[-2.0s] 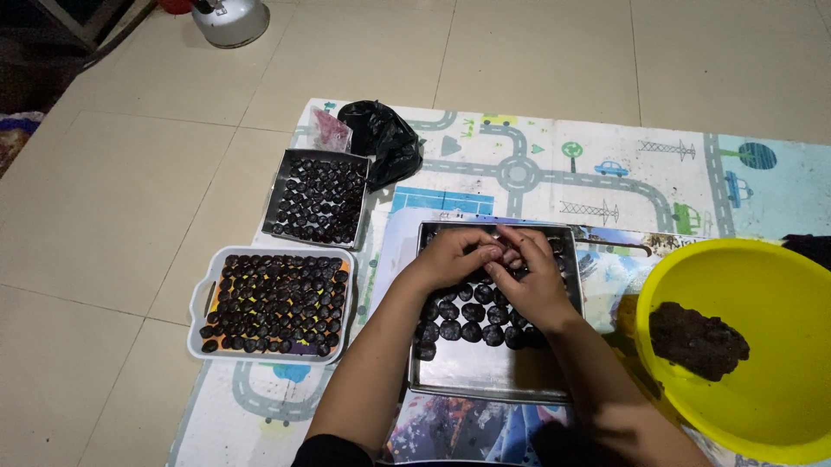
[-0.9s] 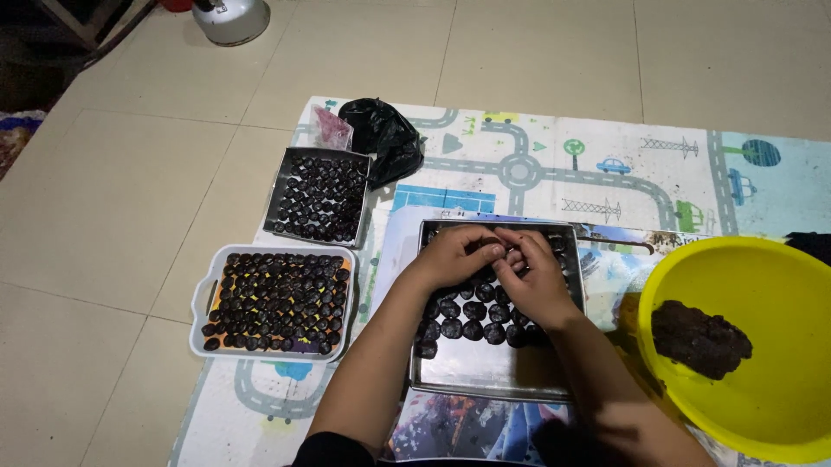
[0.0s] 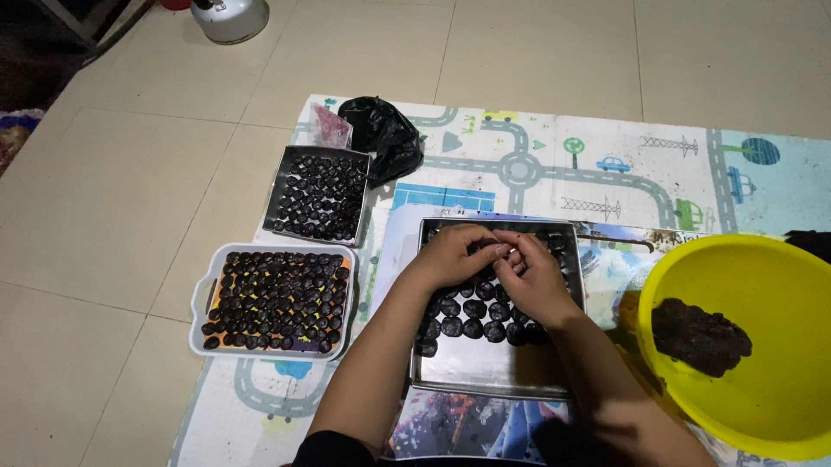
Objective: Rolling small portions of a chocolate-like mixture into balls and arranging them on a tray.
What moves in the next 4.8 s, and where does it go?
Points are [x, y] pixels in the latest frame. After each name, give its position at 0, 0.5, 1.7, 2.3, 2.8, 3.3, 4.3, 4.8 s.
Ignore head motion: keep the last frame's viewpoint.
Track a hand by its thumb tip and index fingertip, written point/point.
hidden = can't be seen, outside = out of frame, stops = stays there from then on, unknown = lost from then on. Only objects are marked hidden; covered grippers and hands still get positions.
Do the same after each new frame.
left hand: [497, 252]/[495, 250] [498, 253]/[495, 253] [496, 249]/[499, 239] [496, 246]/[498, 232] [494, 246]/[499, 228] [495, 243]/[501, 225] [494, 247]/[499, 231] [496, 248]/[501, 238]
right hand: [498, 263]/[497, 236] [500, 262]/[497, 239] [500, 260]/[503, 235] [509, 249]/[507, 240] [514, 245]/[510, 235] [512, 249]/[512, 234] [505, 252]/[508, 234] [505, 252]/[506, 244]

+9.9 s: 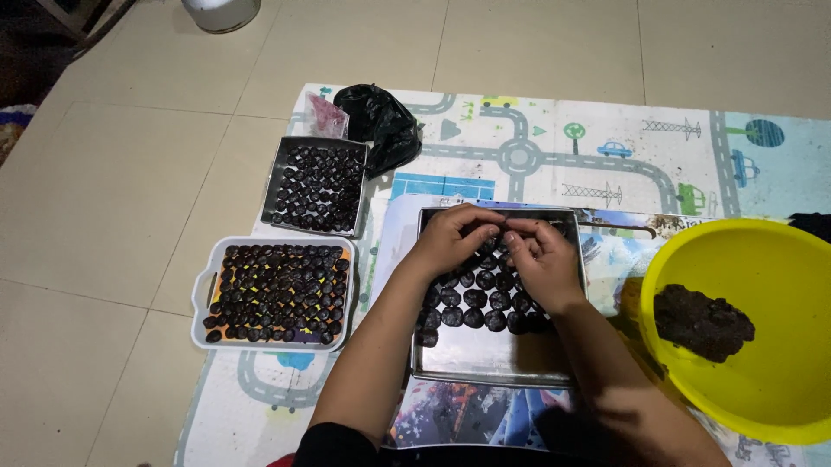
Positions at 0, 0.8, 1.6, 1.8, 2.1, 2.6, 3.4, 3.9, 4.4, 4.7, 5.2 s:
right hand: [511, 239]/[511, 225] [511, 239]/[507, 228] [507, 240]/[504, 231] [507, 241]/[512, 228] [510, 239]/[511, 227] [506, 241]/[506, 231] [507, 240]/[503, 230] [509, 241]/[511, 229] [508, 244]/[513, 231] [498, 252]/[508, 232] [493, 250]/[492, 260]

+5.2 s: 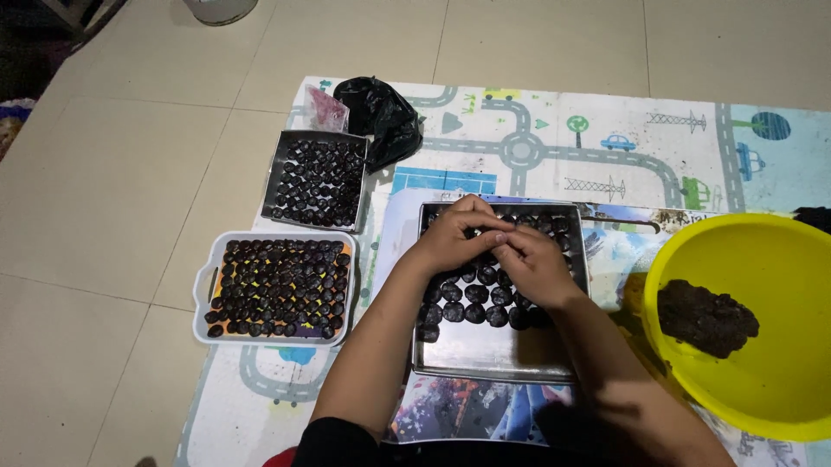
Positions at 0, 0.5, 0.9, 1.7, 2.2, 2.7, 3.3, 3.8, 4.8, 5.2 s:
small chocolate dough ball: [504, 227] [504, 226] [504, 226] [504, 228] [505, 228] [505, 223] [506, 231] [508, 233] [507, 223] [480, 282]
left hand: [503, 240]/[507, 229] [502, 235]/[505, 226] [499, 229]/[501, 218] [500, 240]/[498, 228] [500, 241]/[499, 234] [495, 228]/[493, 223] [497, 228]/[497, 223] [500, 235]/[500, 227] [497, 228]/[497, 221] [474, 204]/[467, 177]
right hand: [496, 245]/[495, 255] [498, 240]/[498, 257] [512, 233]/[507, 227] [517, 228]/[509, 222] [515, 230]/[508, 223] [511, 234]/[513, 218] [502, 243]/[500, 234] [501, 242]/[498, 233] [512, 235]/[512, 222] [477, 294]/[471, 273]

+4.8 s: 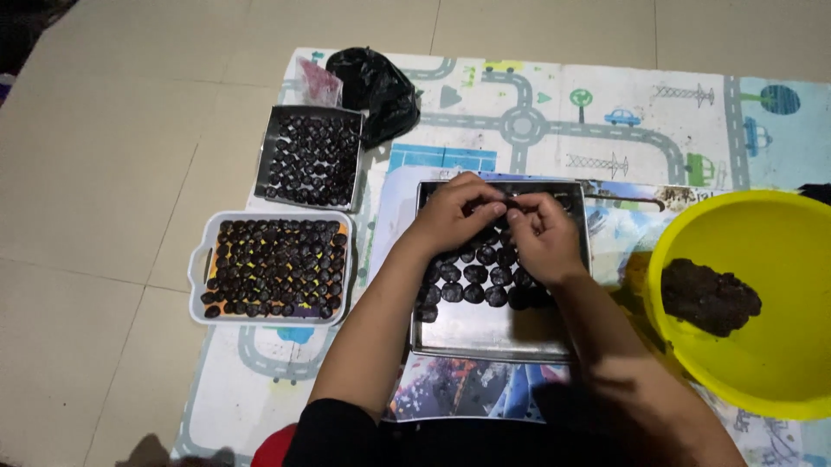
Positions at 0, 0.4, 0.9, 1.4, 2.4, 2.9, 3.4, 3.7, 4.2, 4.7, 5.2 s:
small chocolate dough ball: [509, 204] [480, 265] [449, 313] stops
left hand: [500, 209]/[499, 202] [476, 184]/[468, 156] [471, 184]/[468, 157] [469, 183]/[468, 156] [472, 182]/[474, 162] [473, 182]/[475, 163] [473, 184]/[476, 164] [474, 183]/[477, 164] [475, 183]/[478, 165] [437, 177]/[475, 169] [433, 175]/[478, 172]
right hand: [514, 216]/[514, 203] [478, 277]/[472, 256] [458, 330]/[456, 312] [523, 337]/[526, 305] [731, 327]/[731, 309] [736, 307]/[735, 265] [737, 305]/[728, 301] [729, 328]/[729, 298] [734, 329]/[730, 304] [743, 331]/[745, 313] [760, 306]/[752, 288]

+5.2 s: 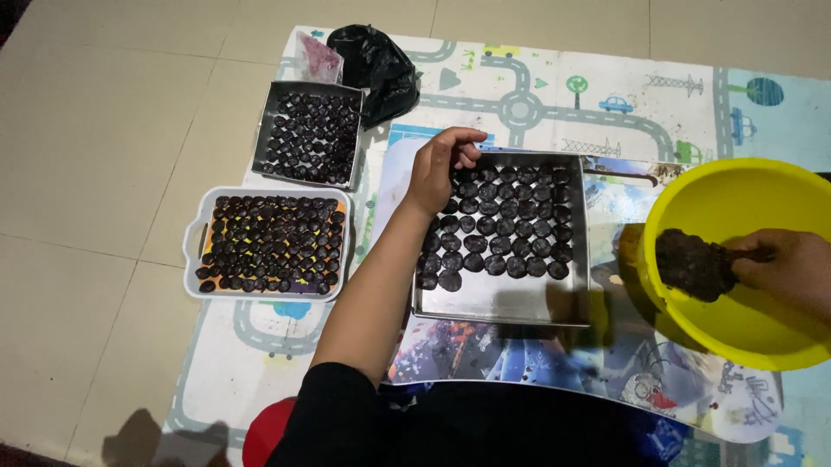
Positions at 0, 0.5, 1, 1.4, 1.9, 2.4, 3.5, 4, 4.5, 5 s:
small chocolate dough portion: [753, 256] [778, 262] [742, 254] hidden hidden hidden hidden hidden hidden hidden
left hand: [439, 137]/[481, 138] [439, 136]/[482, 140] [432, 136]/[475, 140] [458, 151]/[508, 141] [453, 177]/[536, 172] [445, 185]/[522, 158] [435, 130]/[434, 127] [447, 148]/[449, 132] [443, 148]/[449, 130] [447, 152]/[451, 138]
right hand: [742, 271]/[735, 256] [783, 266]/[766, 248] [764, 219]/[734, 251] [610, 220]/[617, 184] [463, 246]/[470, 175] [474, 237]/[474, 170] [778, 364]/[770, 382] [782, 354]/[773, 382] [787, 361]/[783, 384] [781, 359]/[785, 359]

